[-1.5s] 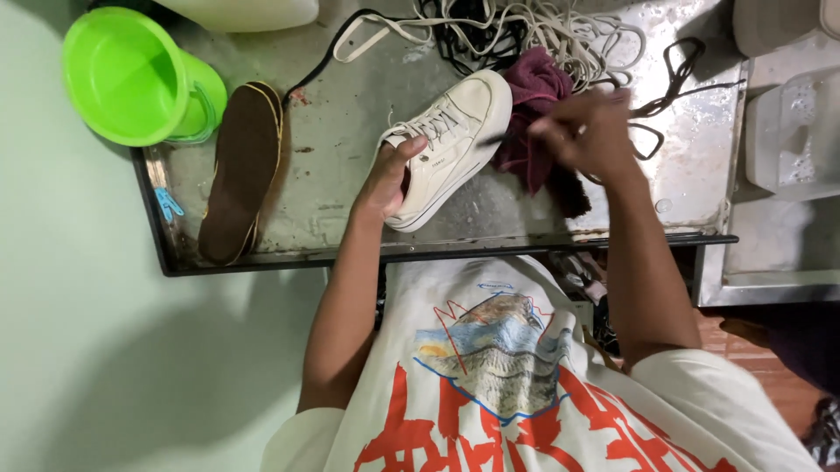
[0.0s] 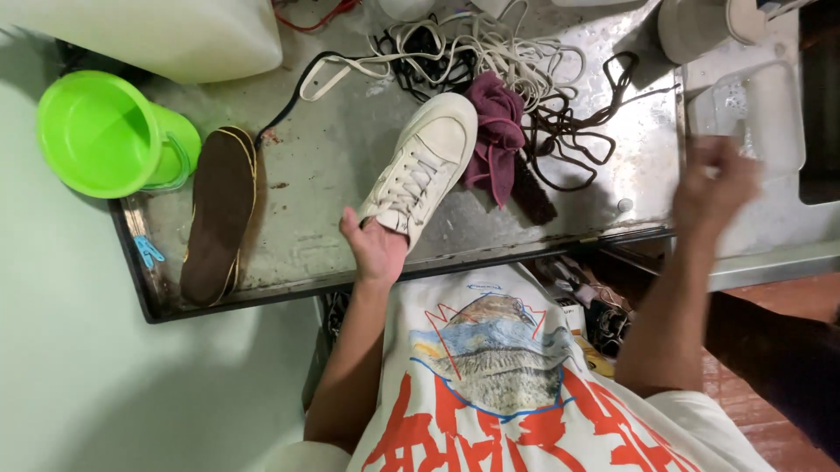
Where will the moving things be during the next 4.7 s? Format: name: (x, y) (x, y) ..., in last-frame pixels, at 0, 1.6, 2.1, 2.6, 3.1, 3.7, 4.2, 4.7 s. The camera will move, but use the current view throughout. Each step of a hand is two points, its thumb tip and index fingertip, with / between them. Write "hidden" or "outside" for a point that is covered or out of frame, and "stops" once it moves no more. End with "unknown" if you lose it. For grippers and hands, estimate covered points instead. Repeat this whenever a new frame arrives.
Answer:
white sneaker: (420, 170) (407, 169) (349, 170) (388, 175) (406, 175) (404, 167) (411, 157) (415, 167)
black toothbrush: (736, 142) (762, 158) (673, 173) (564, 190) (430, 212) (426, 195) (422, 199) (459, 163)
left hand: (344, 206)/(397, 173) (363, 176)/(383, 168) (278, 194)/(316, 176) (374, 207)/(377, 204) (423, 224)/(413, 208) (415, 210)/(408, 192) (419, 212)/(415, 213) (429, 214)/(417, 193)
right hand: (709, 151)/(703, 144) (758, 192)/(766, 180) unknown

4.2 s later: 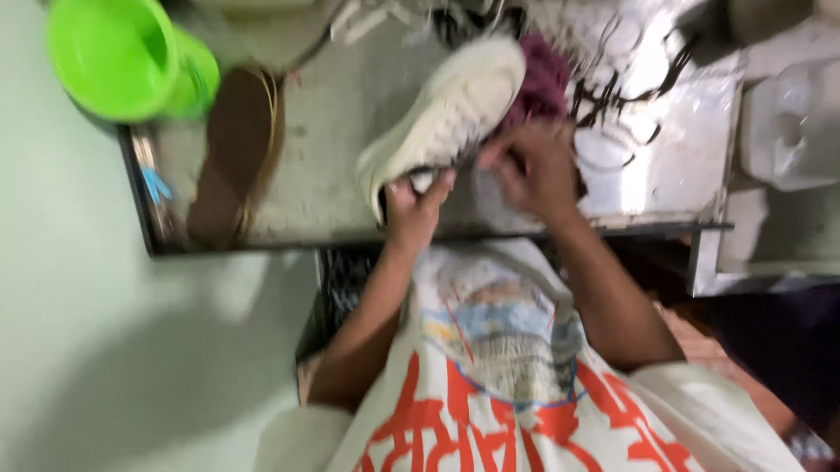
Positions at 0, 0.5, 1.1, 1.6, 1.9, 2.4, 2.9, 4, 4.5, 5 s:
white sneaker: (444, 121) (447, 131) (441, 132) (439, 132) (441, 134) (417, 133) (402, 148) stops
black toothbrush: (457, 163) (502, 128) (487, 141) (487, 133) (513, 100) (587, 114) (596, 146) (577, 133) (579, 132) (586, 129)
left hand: (449, 178)/(444, 179) (461, 181)/(451, 156) (455, 190)/(448, 169) (454, 186)/(452, 173) (456, 174)/(450, 159) (420, 152)/(410, 142) (339, 216)/(296, 162) (244, 212)/(211, 174) (251, 218)/(199, 179) (233, 196)/(216, 165)
right hand: (482, 151)/(484, 153) (527, 119)/(535, 125) (504, 133)/(521, 137) (504, 121)/(524, 124) (529, 89)/(541, 101) (620, 108)/(606, 132) (586, 170)/(604, 138) (565, 171)/(583, 141) (570, 163)/(570, 158) (563, 166)/(560, 161)

